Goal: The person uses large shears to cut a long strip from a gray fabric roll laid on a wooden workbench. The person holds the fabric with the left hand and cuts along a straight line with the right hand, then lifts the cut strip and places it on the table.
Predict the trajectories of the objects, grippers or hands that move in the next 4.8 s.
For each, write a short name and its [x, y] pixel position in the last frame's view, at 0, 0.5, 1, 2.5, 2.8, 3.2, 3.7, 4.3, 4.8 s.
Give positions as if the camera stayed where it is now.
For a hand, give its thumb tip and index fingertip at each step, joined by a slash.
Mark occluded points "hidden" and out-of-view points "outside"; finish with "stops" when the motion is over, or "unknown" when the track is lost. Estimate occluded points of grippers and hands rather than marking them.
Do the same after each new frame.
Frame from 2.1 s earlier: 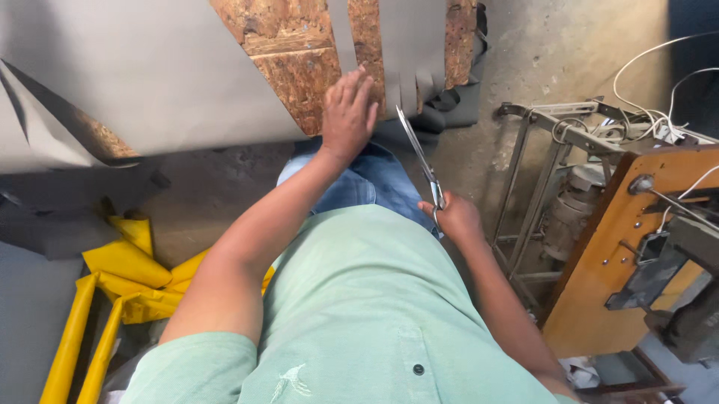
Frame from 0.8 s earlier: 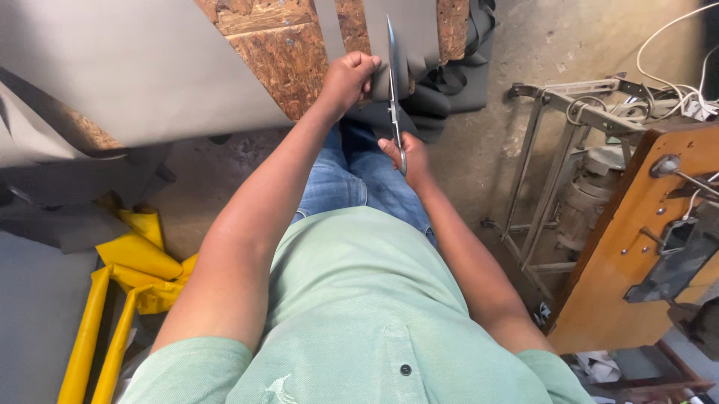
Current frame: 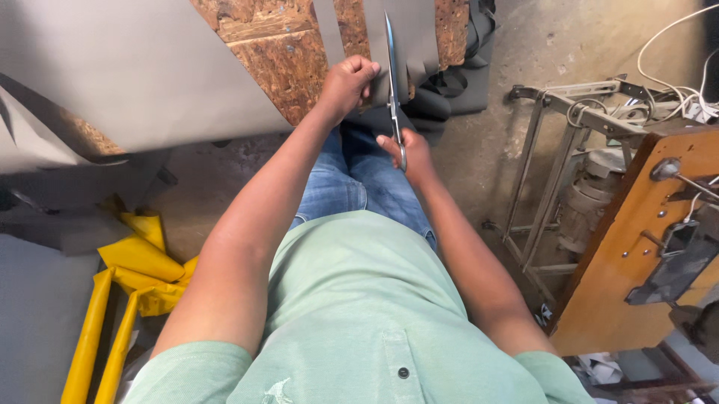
large metal shears: [394, 104] [393, 89] [392, 60] outside outside outside outside outside outside
long gray fabric panel: [404, 40] [406, 39] [411, 29] outside stops
narrow gray fabric strip: hidden [374, 40] [375, 36] [373, 20] [371, 20] [374, 36] [376, 36] outside outside
left hand: [378, 63]/[370, 77] [375, 63]/[368, 77] [374, 63]/[367, 77] [373, 63]/[366, 77] [372, 62]/[366, 74] [373, 62]/[366, 76] [373, 62]/[368, 77] [391, 47]/outside [400, 60]/[390, 4]
right hand: [379, 138]/[393, 148] [375, 124]/[393, 136] [375, 98]/[390, 111] [364, 28]/[390, 46] [363, 31]/[381, 47] outside/[386, 13] outside/[387, 14] outside/[371, 7] outside

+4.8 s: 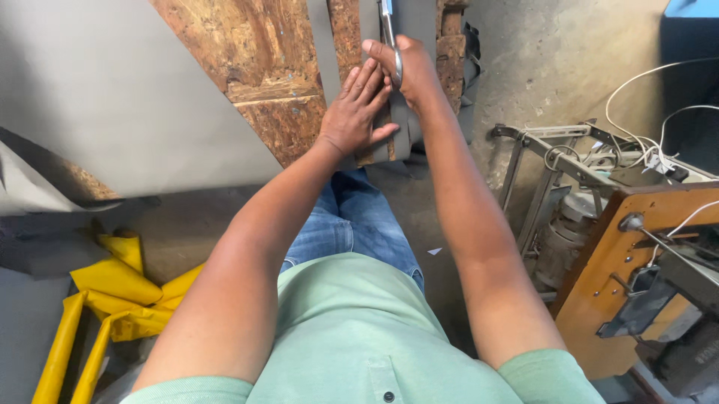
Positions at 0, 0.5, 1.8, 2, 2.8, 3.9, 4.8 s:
large metal shears: [388, 13] outside outside outside outside outside outside
right hand: [365, 46]/[395, 59] [364, 40]/[398, 54] outside outside outside outside outside

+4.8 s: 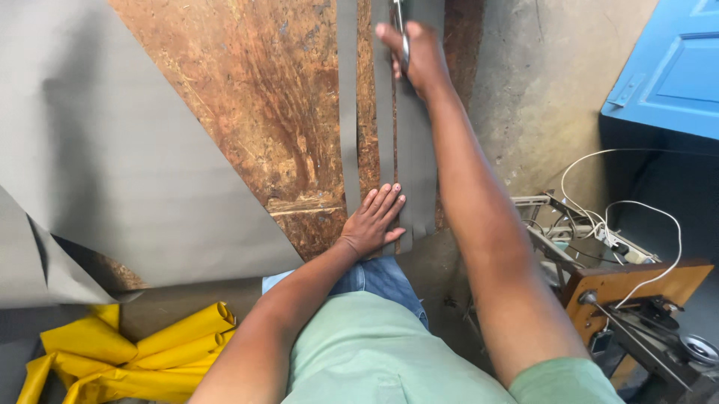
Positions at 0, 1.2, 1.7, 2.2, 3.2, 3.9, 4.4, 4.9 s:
large metal shears: [400, 13] [440, 288] [439, 290] [431, 282] [416, 254] [419, 252] [417, 251] [416, 235]
long gray fabric panel: [416, 140] [420, 203] [420, 207] [426, 216] [432, 232] [441, 250] [443, 254] [446, 247]
left hand: [404, 231]/[403, 198] [400, 239]/[393, 231] [396, 230]/[396, 226] [403, 230]/[404, 232] [403, 234]/[403, 236] [403, 235]/[401, 243] [400, 233]/[399, 241] [397, 233]/[396, 235]
right hand: [378, 35]/[389, 47] [434, 322]/[452, 324] [432, 323]/[451, 326] [427, 314]/[434, 311] [403, 283]/[414, 290] [408, 281]/[416, 287] [404, 278]/[418, 288] [399, 264]/[410, 269]

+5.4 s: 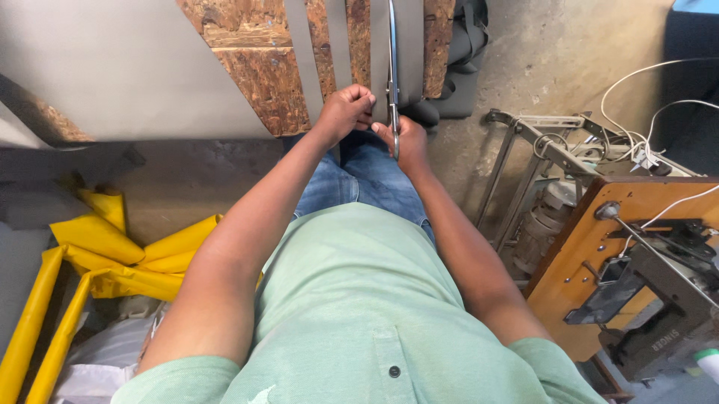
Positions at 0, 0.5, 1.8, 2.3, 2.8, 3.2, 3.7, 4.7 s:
large metal shears: [393, 90] [392, 61] [394, 20] [393, 11] outside outside outside outside
long gray fabric panel: [410, 49] outside stops
narrow gray fabric strip: [380, 50] [379, 43] [376, 25] [377, 27] [376, 18] [375, 13] [375, 8] outside
left hand: [373, 98]/[372, 102] [373, 96]/[371, 102] [371, 96]/[370, 99] [371, 96]/[370, 100] [371, 94]/[367, 101] [370, 94]/[365, 101] [372, 90]/[365, 90] [402, 76]/[399, 37]
right hand: [371, 125]/[387, 136] [372, 94]/[385, 110] [371, 58]/[388, 77] [370, 49]/[387, 68] [366, 26]/[389, 46] [364, 16]/[393, 38] [369, 14]/[389, 34] outside

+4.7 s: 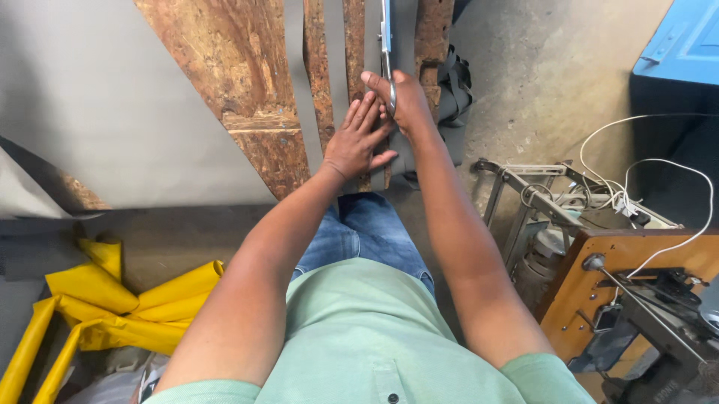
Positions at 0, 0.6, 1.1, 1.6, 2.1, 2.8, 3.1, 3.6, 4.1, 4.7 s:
large metal shears: [386, 39] [386, 29] [387, 21] outside outside outside outside outside outside outside
right hand: [363, 74]/[395, 89] [365, 66]/[390, 85] [365, 56]/[390, 73] [362, 25]/[392, 43] outside/[390, 1] outside outside outside outside outside

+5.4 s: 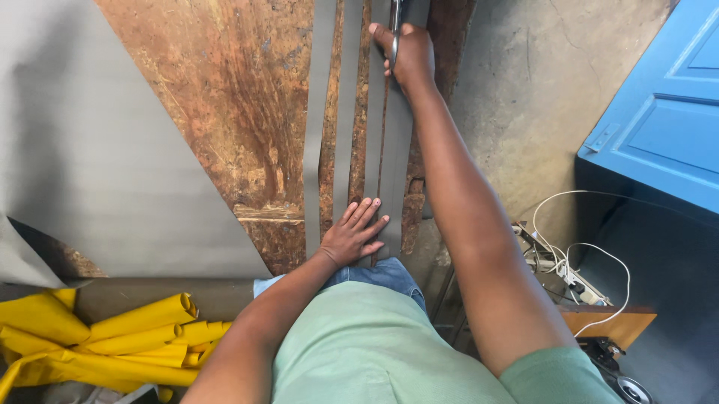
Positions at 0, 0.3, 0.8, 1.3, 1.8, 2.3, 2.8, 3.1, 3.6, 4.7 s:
large metal shears: [397, 17] [398, 48] [410, 299] [395, 283] [403, 289] [402, 298] [389, 272] [389, 273] [388, 276] [390, 264]
long gray fabric panel: [397, 140] [397, 140] [397, 140] [397, 140] [380, 163] [379, 168] [378, 171] [379, 171] [378, 174] [378, 180]
narrow gray fabric strip: [374, 126] [374, 126] [375, 191] [387, 295] stops
left hand: [384, 244]/[388, 217] [384, 246]/[389, 217] [387, 244]/[391, 213] [380, 248]/[376, 234] [383, 259]/[381, 248] [383, 259]/[382, 257] [384, 243]/[381, 242] [382, 243]/[383, 246] [381, 250]/[383, 254] [378, 264]/[378, 270]
right hand: [372, 26]/[398, 47] [377, 87]/[401, 86] [403, 327]/[413, 329] [386, 315]/[394, 315] [395, 322]/[404, 322] [397, 330]/[402, 327] [374, 302]/[382, 301] [375, 300]/[384, 303] [373, 302]/[384, 309] [371, 288]/[382, 295]

